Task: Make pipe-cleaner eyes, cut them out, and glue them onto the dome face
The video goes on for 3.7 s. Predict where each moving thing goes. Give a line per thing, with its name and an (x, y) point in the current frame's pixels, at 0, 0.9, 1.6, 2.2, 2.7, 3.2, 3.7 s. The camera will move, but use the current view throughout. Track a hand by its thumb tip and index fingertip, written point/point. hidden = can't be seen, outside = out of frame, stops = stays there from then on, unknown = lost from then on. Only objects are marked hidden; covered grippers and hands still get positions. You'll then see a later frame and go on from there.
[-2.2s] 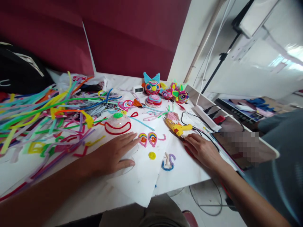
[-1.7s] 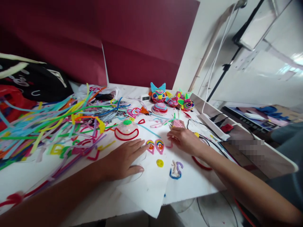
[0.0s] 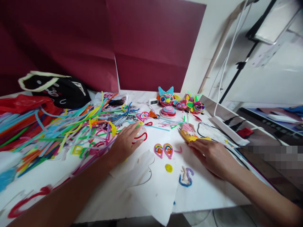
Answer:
clear dome face with green nose and red smile: (140, 132) (138, 132) (142, 134) (147, 130) (143, 129) (137, 126) (136, 126)
left hand: (141, 139)/(143, 127) (141, 139)/(133, 119) (145, 146)/(135, 121) (138, 134)/(135, 118) (133, 128)/(135, 130) (129, 125)/(128, 127) (128, 126)/(127, 127)
right hand: (194, 148)/(189, 147) (198, 162)/(193, 163) (159, 135)/(157, 128) (161, 128)/(160, 128) (156, 127)/(154, 125) (168, 137)/(168, 136) (180, 146)/(177, 145)

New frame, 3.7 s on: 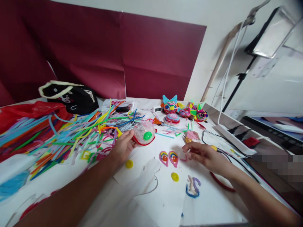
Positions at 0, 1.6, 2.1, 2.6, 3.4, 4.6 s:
clear dome face with green nose and red smile: (144, 133) (146, 138) (144, 138) (143, 142) stops
red-orange handled scissors: (218, 179) (224, 171) (249, 201) (249, 226) outside (243, 223)
white paper sheet with cut edge: (164, 197) (164, 197) (164, 197) (164, 197) (164, 207) (173, 211)
left hand: (136, 132)/(135, 133) (139, 135)/(138, 136) (138, 136)/(137, 136) (151, 144)/(148, 143) (168, 181)/(167, 184) (170, 205)/(182, 192)
right hand: (186, 154)/(183, 153) (224, 173)/(219, 166) (255, 211)/(246, 199) outside/(220, 217) outside/(219, 226) outside/(216, 216)

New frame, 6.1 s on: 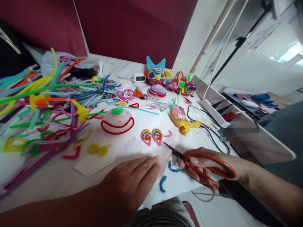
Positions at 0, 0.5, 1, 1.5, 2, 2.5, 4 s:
red-orange handled scissors: (196, 164) (195, 160) (193, 157) (192, 155) (189, 152) (190, 157) (183, 173)
white paper sheet with cut edge: (154, 183) (153, 185) (153, 184) (155, 184) (155, 183) (155, 184) (149, 176)
left hand: (147, 184)/(161, 168) (147, 184)/(160, 170) (147, 184)/(160, 171) (147, 185)/(161, 171) (148, 185)/(161, 172) (148, 188)/(161, 173) (136, 179)/(156, 166)
right hand: (188, 159)/(183, 169) (185, 156)/(185, 167) (185, 159)/(184, 167) (184, 159)/(184, 164) (182, 156)/(182, 161) (179, 157)/(179, 165) (166, 159)/(175, 171)

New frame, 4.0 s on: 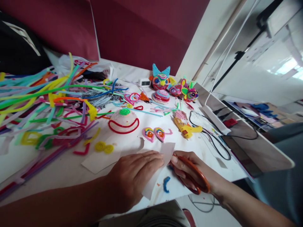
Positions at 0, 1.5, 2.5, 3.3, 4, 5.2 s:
red-orange handled scissors: (188, 173) (179, 171) (173, 167) (175, 157) (181, 151) (182, 138)
white paper sheet with cut edge: (156, 173) (156, 168) (154, 169) (154, 172) (156, 175) (162, 167)
pink rainbow pipe-cleaner eye: (160, 134) (160, 129) (160, 127) (161, 127) (161, 128) (163, 135)
left hand: (145, 175)/(164, 164) (145, 174)/(164, 161) (144, 173)/(164, 161) (144, 176)/(164, 163) (146, 181)/(164, 168) (149, 191)/(164, 171)
right hand: (172, 158)/(180, 171) (162, 152)/(167, 166) (158, 147)/(162, 159) (159, 145)/(163, 153) (166, 145)/(175, 155) (169, 132)/(170, 142)

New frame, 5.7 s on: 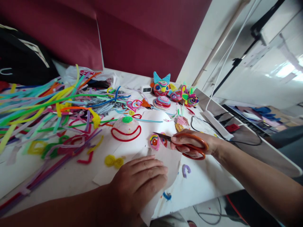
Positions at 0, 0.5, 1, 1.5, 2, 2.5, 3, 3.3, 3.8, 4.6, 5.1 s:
red-orange handled scissors: (184, 143) (183, 140) (192, 143) (224, 176) (221, 179) (222, 175) (231, 177) (238, 182) (243, 191) (217, 188) (207, 179)
white paper sheet with cut edge: (168, 177) (169, 175) (166, 177) (171, 190) (170, 199) (170, 199) (170, 199) (170, 199) (170, 199) (178, 185) (173, 182)
pink rainbow pipe-cleaner eye: (164, 141) (163, 142) (165, 143) (165, 142) (165, 142) (165, 142) (166, 143) hidden hidden (168, 135) (166, 138)
left hand: (154, 206)/(169, 182) (158, 217)/(170, 186) (155, 200)/(169, 185) (168, 221)/(174, 181) (179, 176)/(175, 158) (172, 160)/(168, 162) (169, 153)/(167, 152) (173, 153)/(172, 148) (175, 154)/(174, 159) (177, 147)/(175, 151) (168, 147)/(171, 142)
right hand: (171, 139)/(173, 149) (169, 138)/(174, 147) (181, 139)/(181, 150) (212, 165)/(204, 177) (210, 182)/(213, 183) (212, 178)/(214, 181) (222, 172)/(211, 180) (228, 175)/(217, 183) (234, 180)/(222, 189) (209, 168)/(191, 178) (201, 158)/(184, 169)

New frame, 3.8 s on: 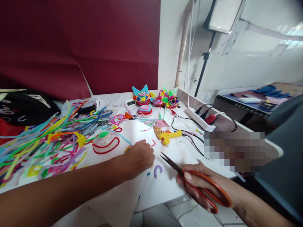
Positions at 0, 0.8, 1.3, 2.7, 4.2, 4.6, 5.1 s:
red-orange handled scissors: (194, 183) (167, 184) (159, 177) (137, 182) (134, 181) stops
white paper sheet with cut edge: (123, 201) (132, 186) (130, 184) (114, 193) (112, 195) stops
left hand: (148, 159)/(147, 163) (142, 152)/(143, 156) (137, 153)/(139, 148) (136, 152)/(138, 152) stops
right hand: (183, 173)/(180, 185) (158, 166)/(150, 179) (152, 158)/(146, 171) (136, 160)/(131, 171) (136, 158)/(130, 177) (137, 157)/(129, 178) (137, 157)/(129, 183)

